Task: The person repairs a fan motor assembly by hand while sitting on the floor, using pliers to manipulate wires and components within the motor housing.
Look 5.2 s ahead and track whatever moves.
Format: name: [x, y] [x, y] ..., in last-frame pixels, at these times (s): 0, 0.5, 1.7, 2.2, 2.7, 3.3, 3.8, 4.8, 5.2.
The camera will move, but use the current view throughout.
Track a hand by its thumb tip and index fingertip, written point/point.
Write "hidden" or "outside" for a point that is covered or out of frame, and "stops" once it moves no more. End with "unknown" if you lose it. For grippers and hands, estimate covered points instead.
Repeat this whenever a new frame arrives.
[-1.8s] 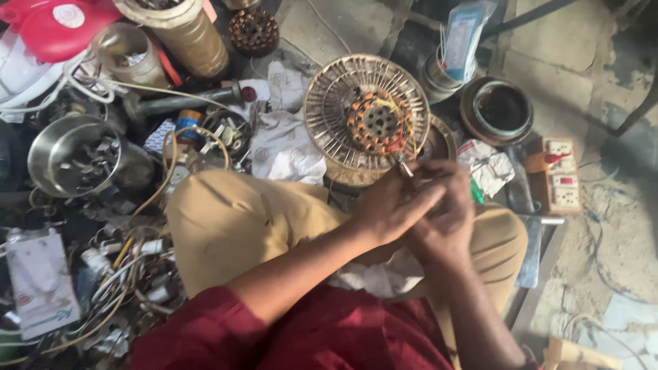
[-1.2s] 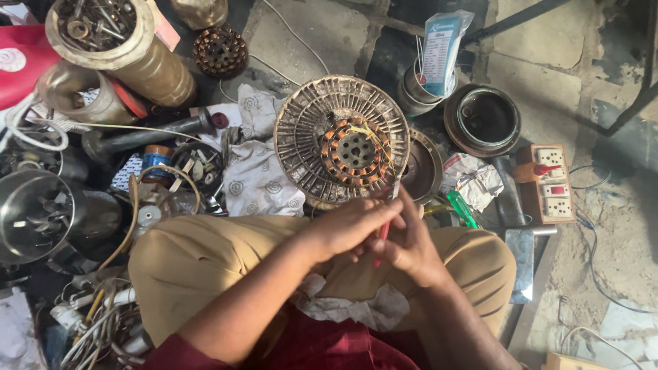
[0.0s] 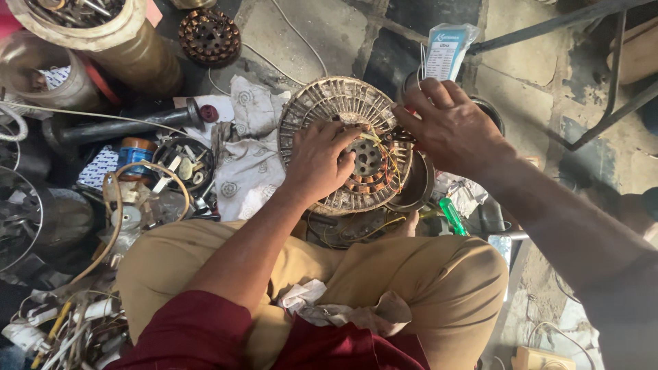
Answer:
red-handled pliers: [405, 134] [404, 128] [420, 174] [415, 174] [402, 195] [420, 161] stops
short red wire: hidden hidden hidden hidden hidden hidden hidden [307, 91] [321, 91]
left hand: [349, 157]/[362, 127] [352, 157]/[360, 129] [365, 138]/[363, 137] [347, 128]/[344, 121] [352, 130]/[353, 122] [356, 132]/[358, 124] [354, 133]/[356, 128] [338, 110]/[335, 107] [346, 115]/[343, 107]
right hand: [414, 144]/[398, 106] [414, 128]/[405, 110] [399, 182]/[420, 156] [393, 189]/[411, 161] [392, 183]/[409, 158] [367, 155]/[372, 146] [389, 103]/[390, 97] [363, 131]/[364, 121] [360, 132]/[361, 127]

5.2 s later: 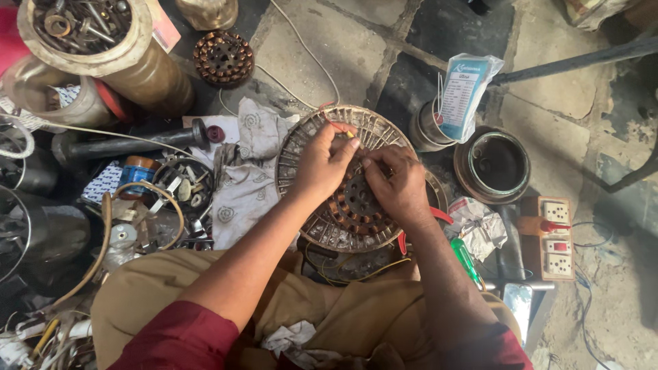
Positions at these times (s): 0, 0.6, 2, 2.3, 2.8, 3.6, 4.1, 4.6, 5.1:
short red wire: [329, 117] [325, 121] [325, 120] [325, 121] [325, 120] [321, 122] [323, 123] [316, 123] [323, 124]
small yellow insulation sleeve: [350, 134] hidden [361, 142] [363, 144] hidden hidden hidden hidden hidden
left hand: [355, 143]/[352, 135] [352, 139]/[350, 134] [359, 140]/[356, 134] [358, 140]/[356, 134] [358, 139]/[356, 132] [356, 137]/[353, 133] [357, 139]/[355, 133] [354, 137]/[350, 134] [345, 132]/[343, 130]
right hand: [367, 164]/[369, 157] [367, 161]/[369, 157] [374, 162]/[375, 159] [377, 165]/[377, 162] [373, 162]/[378, 154] [381, 148]/[381, 148] [373, 157]/[379, 152] [370, 156]/[371, 154] [364, 165]/[367, 159]

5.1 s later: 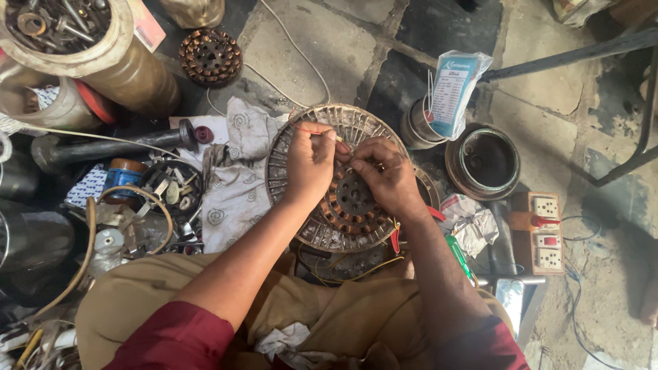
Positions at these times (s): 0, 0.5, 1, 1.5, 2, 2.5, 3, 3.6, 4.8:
short red wire: [311, 124] [317, 126] [318, 132] [319, 130] [324, 127] [324, 124] [314, 123] [305, 124] [313, 129]
left hand: [334, 132]/[331, 130] [356, 142]/[352, 128] [356, 147]/[355, 144] [356, 144]/[354, 144] [357, 145]/[355, 145] [354, 140]/[351, 139] [350, 137]/[349, 136] [347, 134]/[345, 132] [351, 139]/[349, 135]
right hand: [354, 165]/[357, 159] [367, 154]/[366, 155] [376, 149]/[371, 148] [372, 152]/[375, 148] [368, 156]/[368, 153] [361, 166]/[361, 160] [381, 154]/[376, 148] [361, 171]/[363, 164] [377, 155]/[376, 148]

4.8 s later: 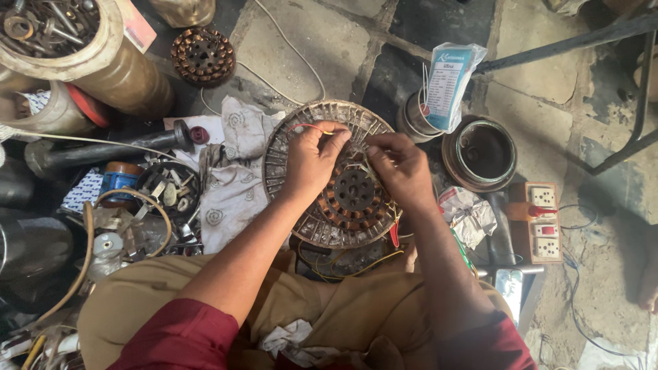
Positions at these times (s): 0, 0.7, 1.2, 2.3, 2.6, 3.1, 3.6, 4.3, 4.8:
red-handled pliers: [411, 216] [411, 216] [414, 212] [464, 206] [366, 239] [385, 195] [380, 186] [378, 183] [379, 180]
left hand: [347, 134]/[345, 131] [349, 136]/[348, 134] [338, 125]/[336, 124] [353, 149]/[352, 135] [349, 144]/[344, 143] [349, 147]/[355, 141] [343, 144]/[341, 129] [343, 144]/[337, 134] [341, 142]/[335, 134]
right hand: [374, 150]/[372, 143] [360, 150]/[364, 142] [411, 188]/[422, 168] [453, 205]/[447, 197] [386, 231]/[353, 203] [379, 206]/[406, 153] [377, 204]/[395, 152] [375, 202]/[392, 153] [377, 200]/[389, 157]

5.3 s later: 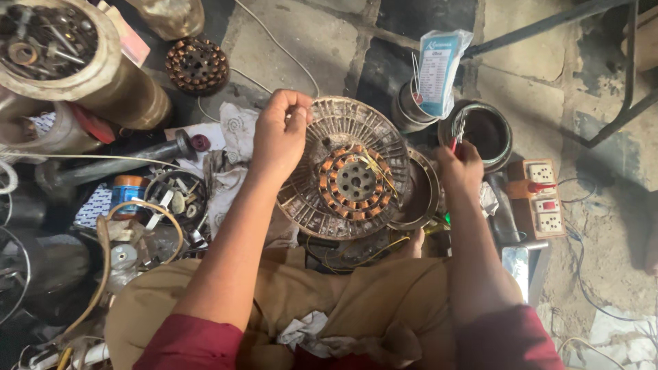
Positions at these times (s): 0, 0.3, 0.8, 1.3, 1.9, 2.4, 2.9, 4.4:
red-handled pliers: [455, 144] [436, 129] [436, 126] [409, 162] [423, 173] stops
short red wire: hidden hidden [295, 179] [311, 176] [339, 234] [390, 200] hidden [369, 191]
small yellow insulation sleeve: hidden hidden [297, 153] [297, 155] [329, 226] [276, 161] [295, 152] [286, 162]
left hand: [305, 111]/[309, 106] [314, 127]/[318, 122] [303, 128]/[304, 120] [294, 131]/[290, 121] [320, 211]/[311, 194] [275, 152]/[272, 145] [298, 157]/[300, 145] [345, 198]/[341, 199]
right hand: [439, 149]/[454, 138] [423, 136]/[435, 126] [421, 136]/[433, 130] [396, 165]/[420, 152] [343, 240]/[332, 235] [403, 203]/[387, 201] [391, 176]/[378, 172] [399, 170]/[392, 174]

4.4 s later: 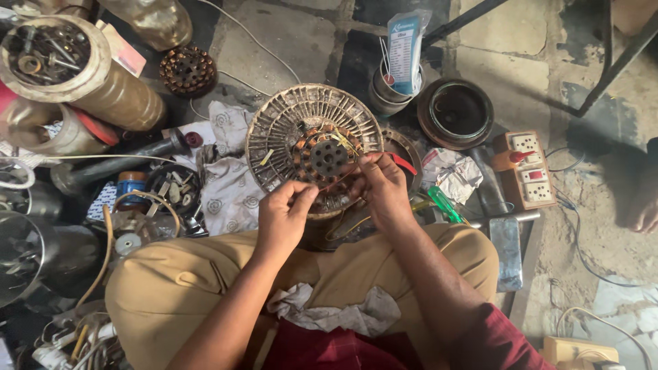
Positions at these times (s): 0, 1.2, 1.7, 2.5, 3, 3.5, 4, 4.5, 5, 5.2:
short red wire: [337, 180] [374, 146] [370, 146] hidden hidden hidden hidden hidden hidden hidden
yellow stator lead wire: [350, 146] [350, 146] [350, 146] hidden hidden hidden hidden [326, 155] [324, 172] [321, 185]
left hand: [312, 187]/[310, 189] [274, 173]/[264, 150] [289, 177]/[284, 151] [336, 143]/[337, 135] [333, 142]/[334, 137] [324, 144]/[336, 136] [328, 140]/[330, 132] [309, 178]/[330, 163] [333, 207]/[335, 198] [318, 208]/[320, 200]
right hand: [364, 158]/[359, 163] [381, 147]/[384, 138] [384, 146]/[387, 136] [374, 148]/[370, 143] [355, 153]/[357, 151] [351, 147]/[354, 146] [409, 124]/[383, 129] [364, 149]/[366, 141] [355, 150]/[363, 150] [360, 146]/[366, 145]

